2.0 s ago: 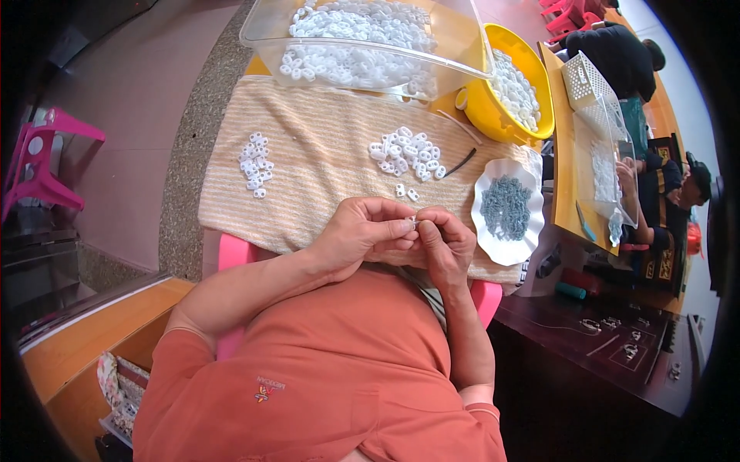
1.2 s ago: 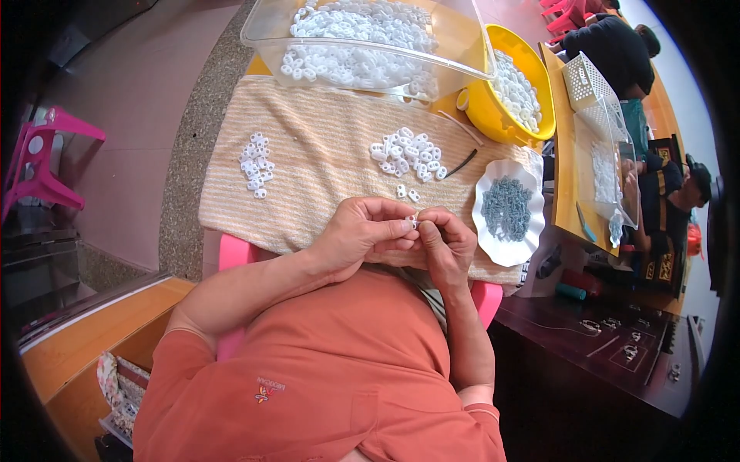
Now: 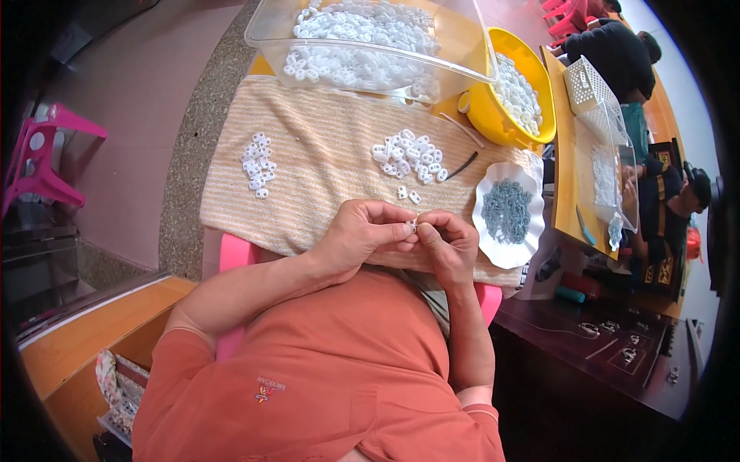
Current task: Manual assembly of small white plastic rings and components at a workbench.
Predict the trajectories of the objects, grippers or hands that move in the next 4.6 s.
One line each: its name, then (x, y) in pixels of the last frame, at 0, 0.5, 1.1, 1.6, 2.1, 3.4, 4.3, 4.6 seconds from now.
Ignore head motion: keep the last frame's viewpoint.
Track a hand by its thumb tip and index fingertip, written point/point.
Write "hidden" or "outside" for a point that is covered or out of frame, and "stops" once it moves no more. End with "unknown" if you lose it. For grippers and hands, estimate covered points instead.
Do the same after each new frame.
white plastic oval ring housing: (442, 174) (442, 174) (442, 174) (443, 176) hidden hidden hidden (428, 213)
right hand: (423, 225)/(419, 222) (419, 227)/(418, 225) (446, 197)/(447, 189) (443, 183)/(450, 174) (440, 186)/(444, 177) (434, 210)/(436, 198) (433, 212)/(435, 198) (427, 223)/(434, 203)

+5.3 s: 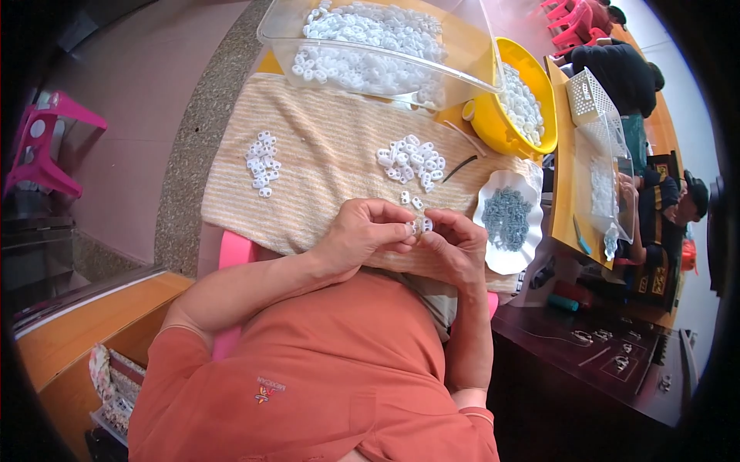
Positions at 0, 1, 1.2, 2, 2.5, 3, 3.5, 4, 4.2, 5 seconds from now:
small white plastic insert: (413, 228) (415, 231) (415, 231) (420, 234) (422, 236) (420, 240) (421, 246) (425, 240) (423, 237) hidden
white plastic oval ring housing: (427, 225) (423, 231) (422, 231) (426, 233) (427, 236) (423, 240) (422, 246) (425, 240) (424, 237) hidden
left hand: (408, 228)/(414, 221) (408, 233)/(415, 225) (409, 231)/(415, 225) (411, 232)/(414, 228) (414, 234)/(414, 228) (414, 240)/(409, 240) (417, 244)/(412, 245) (414, 239)/(412, 239) stops
right hand: (424, 235)/(427, 213) (421, 239)/(422, 217) (420, 240)/(420, 218) (424, 243)/(425, 220) (424, 245)/(425, 221) (416, 253)/(420, 227) (415, 256)/(419, 235) (419, 247)/(423, 235) (421, 245)/(419, 235) (502, 187)/(499, 183)

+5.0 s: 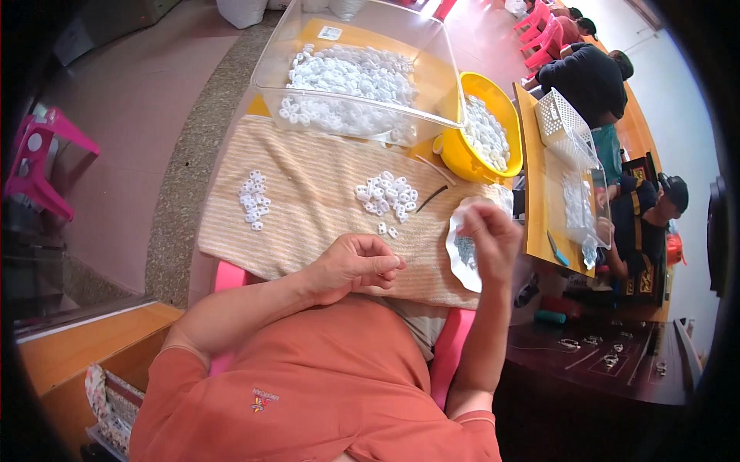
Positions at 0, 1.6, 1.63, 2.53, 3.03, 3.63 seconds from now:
small white plastic insert: hidden (386, 247) (387, 248) (394, 262) stops
left hand: (392, 260)/(393, 262) (383, 235)/(387, 238) (383, 236)/(388, 239) (392, 266)/(398, 262) stops
right hand: (469, 212)/(467, 208) (397, 247)/(395, 240) (394, 251)/(392, 243) (467, 269)/(470, 259) (477, 265)/(477, 257) (475, 264)/(477, 263)

